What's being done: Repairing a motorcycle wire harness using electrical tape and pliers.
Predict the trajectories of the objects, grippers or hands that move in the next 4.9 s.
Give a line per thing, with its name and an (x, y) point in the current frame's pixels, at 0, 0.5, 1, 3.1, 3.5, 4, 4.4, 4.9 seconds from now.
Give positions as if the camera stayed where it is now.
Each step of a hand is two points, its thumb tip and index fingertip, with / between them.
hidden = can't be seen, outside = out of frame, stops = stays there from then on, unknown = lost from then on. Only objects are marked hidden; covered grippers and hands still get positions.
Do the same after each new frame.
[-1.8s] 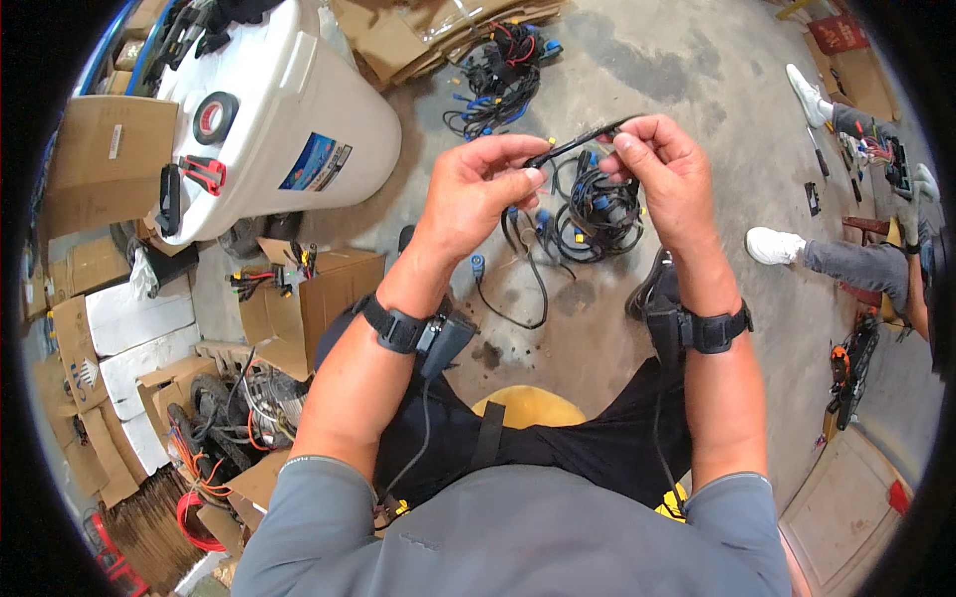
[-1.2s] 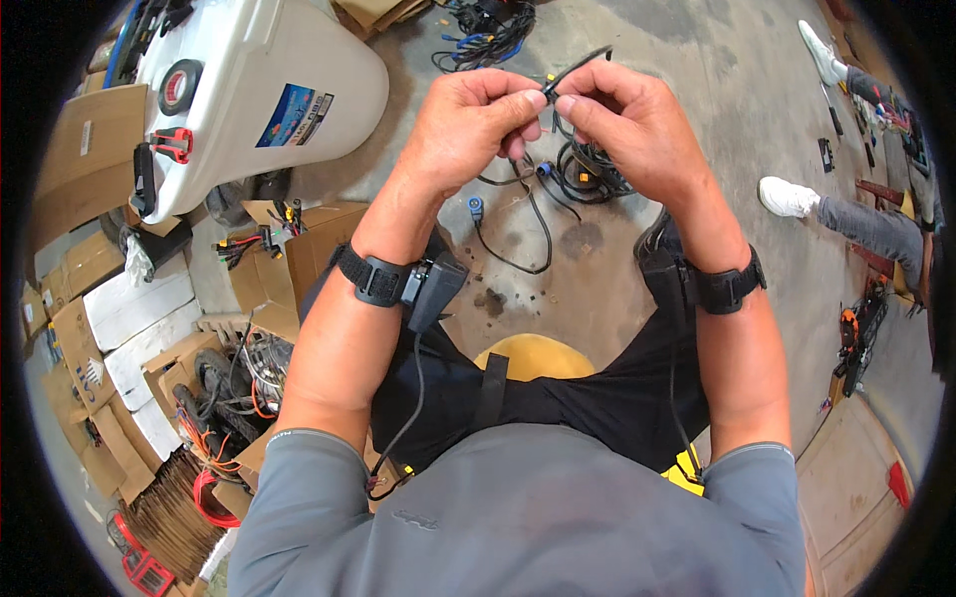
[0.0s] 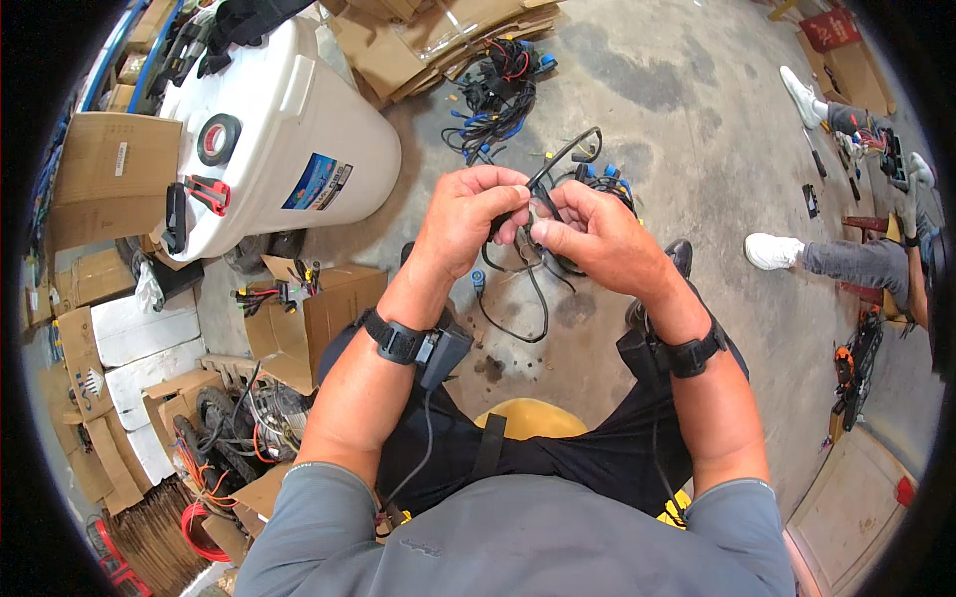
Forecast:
black wire harness cable: (532, 184) (529, 183) (549, 208) (516, 167) (508, 164) (502, 158) (494, 156) (504, 160)
strip of black electrical tape: (544, 201) (538, 198) hidden (536, 188) (535, 185) (533, 183) (531, 179) (544, 168)
left hand: (523, 190)/(528, 188) (523, 192)/(529, 188) (545, 213)/(547, 206) (511, 174)/(516, 172) (504, 172)/(507, 167) (501, 168)/(504, 164) (495, 162)/(497, 161) (505, 168)/(505, 166)
right hand: (544, 228)/(557, 228) (550, 217)/(553, 238) (572, 200)/(564, 223) (551, 214)/(549, 224) (563, 205)/(553, 185) (562, 217)/(553, 180) (564, 214)/(551, 182) (583, 185)/(576, 166)

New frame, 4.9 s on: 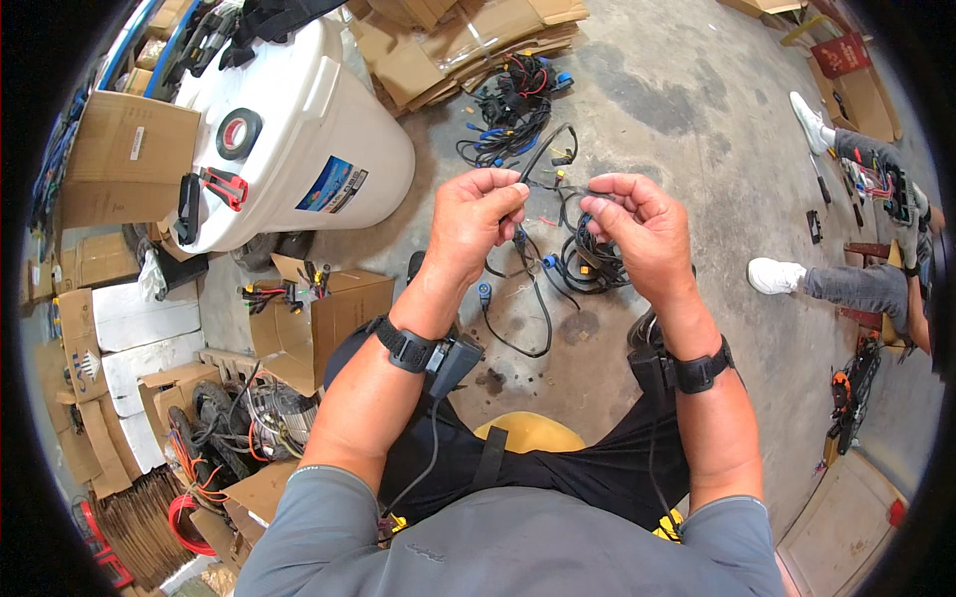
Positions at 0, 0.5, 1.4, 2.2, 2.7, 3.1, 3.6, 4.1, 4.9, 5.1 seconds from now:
black wire harness cable: (523, 178) (513, 171) (524, 172) (529, 190) (543, 201) (547, 203) (553, 209) (579, 268) (571, 226) (560, 207)
strip of black electrical tape: (562, 188) (561, 189) (573, 196) (574, 202) (559, 214) (566, 218) (585, 209) (589, 237) (579, 213) (576, 207)
left hand: (524, 186)/(523, 183) (514, 175)/(516, 176) (524, 180)/(524, 181) (537, 202)/(530, 195) (550, 215)/(546, 210) (550, 214)/(550, 210) (548, 213)/(550, 211) (574, 273)/(581, 263) (573, 239)/(569, 231) (568, 217)/(564, 217)
right hand: (599, 206)/(592, 187) (608, 202)/(603, 208) (620, 211)/(616, 221) (628, 210)/(623, 216) (584, 228)/(582, 213) (575, 236)/(581, 227) (605, 214)/(607, 206) (593, 209)/(598, 213) (616, 199)/(613, 197) (591, 227)/(583, 217)

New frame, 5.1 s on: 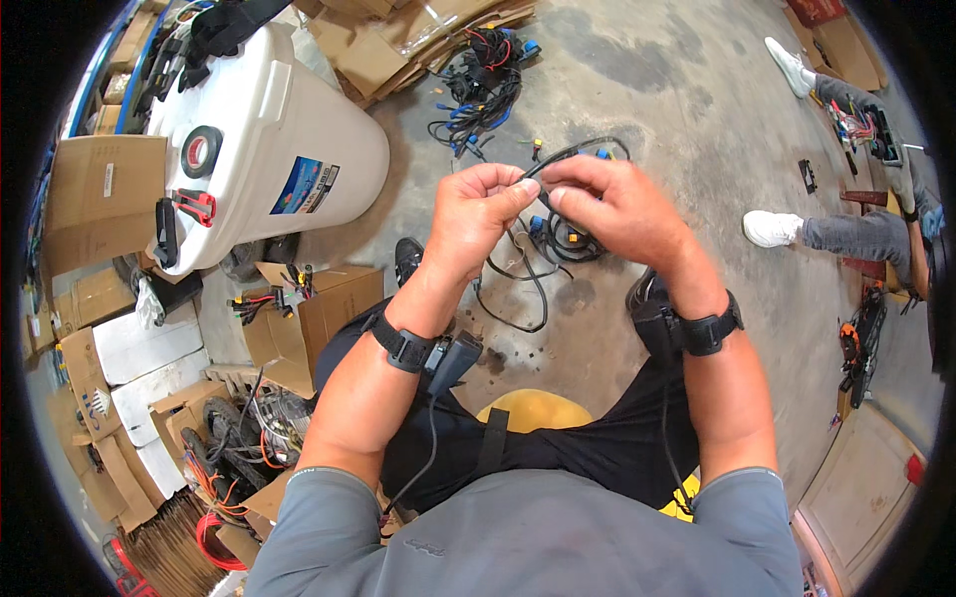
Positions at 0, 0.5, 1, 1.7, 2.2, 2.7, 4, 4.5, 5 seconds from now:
black wire harness cable: (529, 175) (499, 155) (527, 178) (556, 219) (570, 224) (530, 174) (519, 162) (521, 185) (534, 181)
strip of black electrical tape: (546, 173) (535, 156) hidden hidden (554, 187) hidden hidden hidden hidden
left hand: (538, 185)/(535, 185) (496, 160)/(506, 154) (529, 185)/(537, 175) (564, 232)/(566, 215) (566, 234)/(573, 221) (529, 185)/(524, 179) (510, 168)/(521, 172) (515, 165)/(523, 159) (530, 183)/(527, 154)
right hand: (563, 192)/(555, 182) (569, 175)/(566, 179) (540, 197)/(537, 205) (560, 153)/(553, 164) (552, 164)/(545, 175) (581, 148)/(572, 159) (529, 225)/(541, 236) (535, 225)/(557, 227) (534, 228)/(547, 227)

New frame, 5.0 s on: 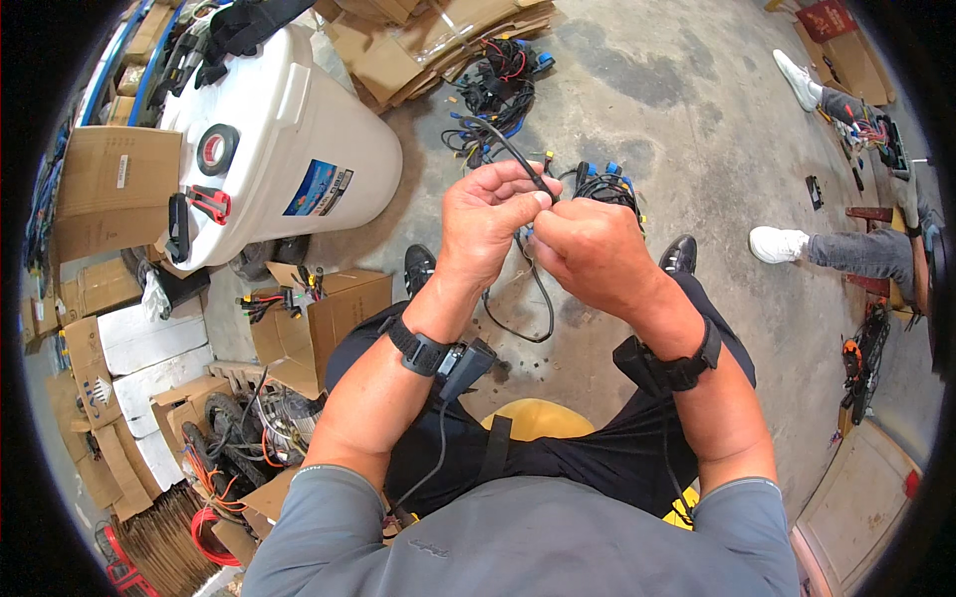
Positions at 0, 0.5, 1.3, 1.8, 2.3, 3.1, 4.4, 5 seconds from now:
black wire harness cable: (547, 194) (544, 196) (547, 211) (549, 210) (543, 215) (541, 178) (548, 203) (541, 183)
left hand: (543, 196)/(540, 168) (532, 189)/(532, 161) (541, 216)/(548, 189) (538, 214)/(542, 190) (542, 201)/(541, 199) (508, 159)/(505, 156) (538, 186)/(535, 174) (525, 174)/(530, 168)
right hand: (544, 240)/(558, 239) (566, 191)/(559, 193) (558, 201)/(539, 213) (568, 204)/(562, 207) (575, 198)/(574, 202) (543, 237)/(555, 240) (566, 192)/(551, 186) (563, 197)/(556, 188)

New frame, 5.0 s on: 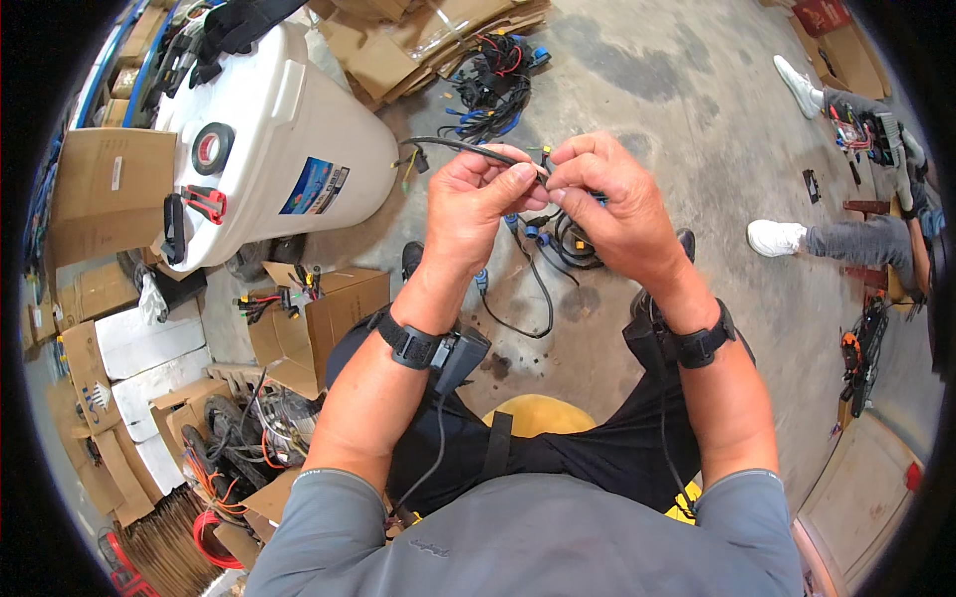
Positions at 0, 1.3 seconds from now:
left hand: (525, 167)/(529, 162) (532, 187)/(517, 147)

